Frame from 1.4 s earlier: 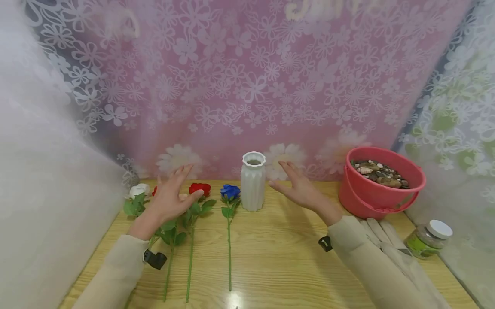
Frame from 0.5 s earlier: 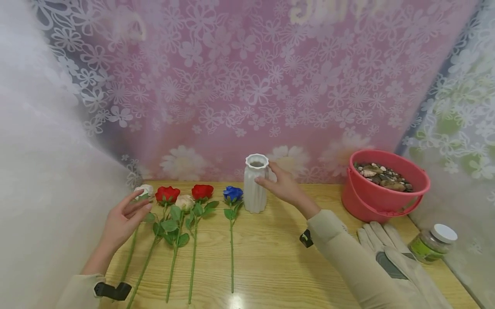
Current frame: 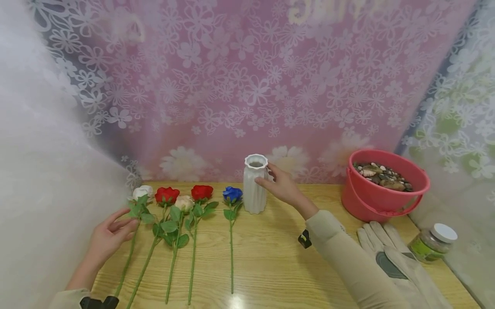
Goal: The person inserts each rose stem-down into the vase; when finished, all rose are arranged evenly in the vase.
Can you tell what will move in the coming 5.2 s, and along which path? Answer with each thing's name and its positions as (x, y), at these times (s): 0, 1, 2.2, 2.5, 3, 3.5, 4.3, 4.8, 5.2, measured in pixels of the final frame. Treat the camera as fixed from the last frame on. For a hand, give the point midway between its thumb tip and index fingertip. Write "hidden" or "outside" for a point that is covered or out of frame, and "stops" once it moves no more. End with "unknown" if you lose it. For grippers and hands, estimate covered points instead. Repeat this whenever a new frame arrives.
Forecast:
white rose: (138, 223) (138, 223) (138, 221) (136, 216) (134, 195) (146, 186) (150, 154) (158, 140) (169, 129)
left hand: (139, 214) (137, 230) (140, 234) (135, 228) (140, 208) (155, 194) (174, 164) (185, 147) (195, 137)

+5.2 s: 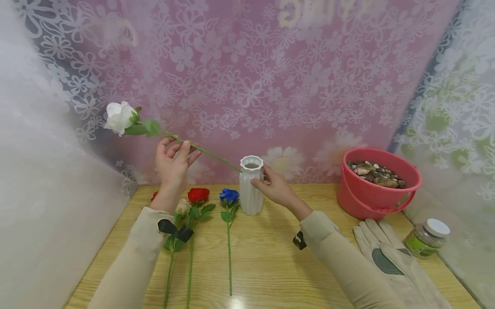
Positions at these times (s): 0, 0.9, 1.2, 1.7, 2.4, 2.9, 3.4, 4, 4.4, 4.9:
white rose: (162, 132) (194, 128) (207, 130) (222, 131) (241, 142) (247, 149) stops
left hand: (190, 139) (217, 137) (228, 140) (238, 143) (251, 154) (253, 158) (243, 162) (204, 177) (173, 192) (154, 216)

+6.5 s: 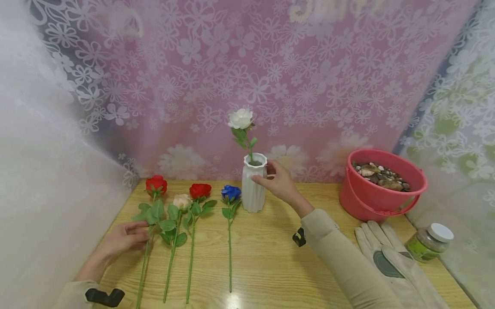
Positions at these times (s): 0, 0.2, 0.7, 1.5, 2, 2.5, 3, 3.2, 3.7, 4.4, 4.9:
red rose: (152, 226) (149, 216) (156, 192) (153, 157) (159, 144) (168, 134) (184, 131) (192, 130) (210, 127) (225, 130) (232, 132)
left hand: (154, 229) (155, 220) (160, 196) (179, 164) (183, 148) (193, 139) (209, 136) (217, 137) (232, 137) (244, 143) (248, 147)

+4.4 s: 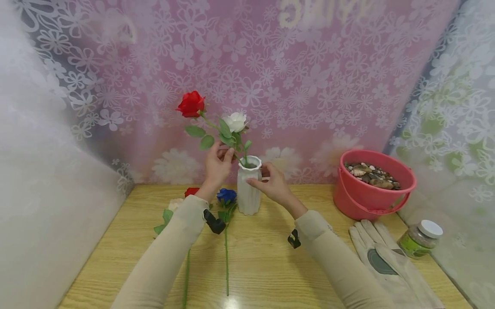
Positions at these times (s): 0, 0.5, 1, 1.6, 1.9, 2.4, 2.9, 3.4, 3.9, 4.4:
red rose: (219, 133) (226, 135) (232, 138) (235, 141) (237, 145) (238, 148) (235, 152) stops
left hand: (238, 146) (242, 150) (248, 157) (248, 155) (248, 157) (248, 159) (235, 181) (206, 191) (185, 204) (172, 222)

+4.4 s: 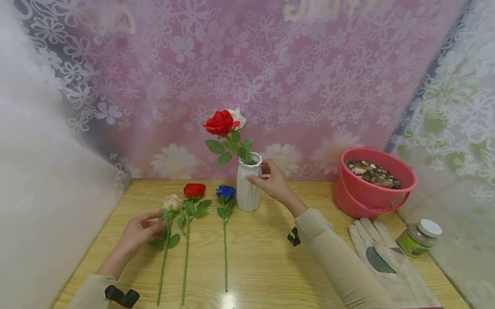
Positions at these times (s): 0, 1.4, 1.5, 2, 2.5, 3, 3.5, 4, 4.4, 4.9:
peach rose: (168, 234) (160, 222) (159, 219) (158, 201) (170, 186) (176, 164) (181, 142) (188, 135) (209, 138) (226, 144)
left hand: (171, 218) (160, 214) (159, 210) (158, 192) (170, 178) (181, 162) (187, 142) (195, 134) (215, 137) (235, 142)

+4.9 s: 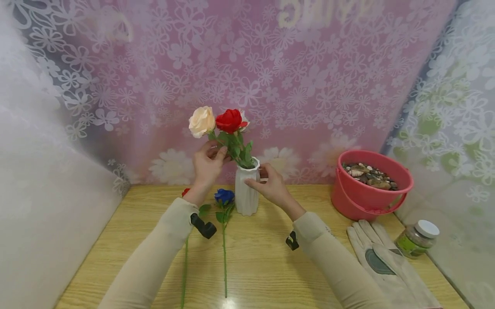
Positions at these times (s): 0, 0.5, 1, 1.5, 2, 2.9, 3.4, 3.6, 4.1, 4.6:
peach rose: (224, 148) (232, 150) (236, 153) (239, 155) stops
left hand: (232, 146) (239, 150) (245, 154) (247, 156) (244, 153) (244, 158) (221, 164) (210, 170) (194, 190) (189, 211)

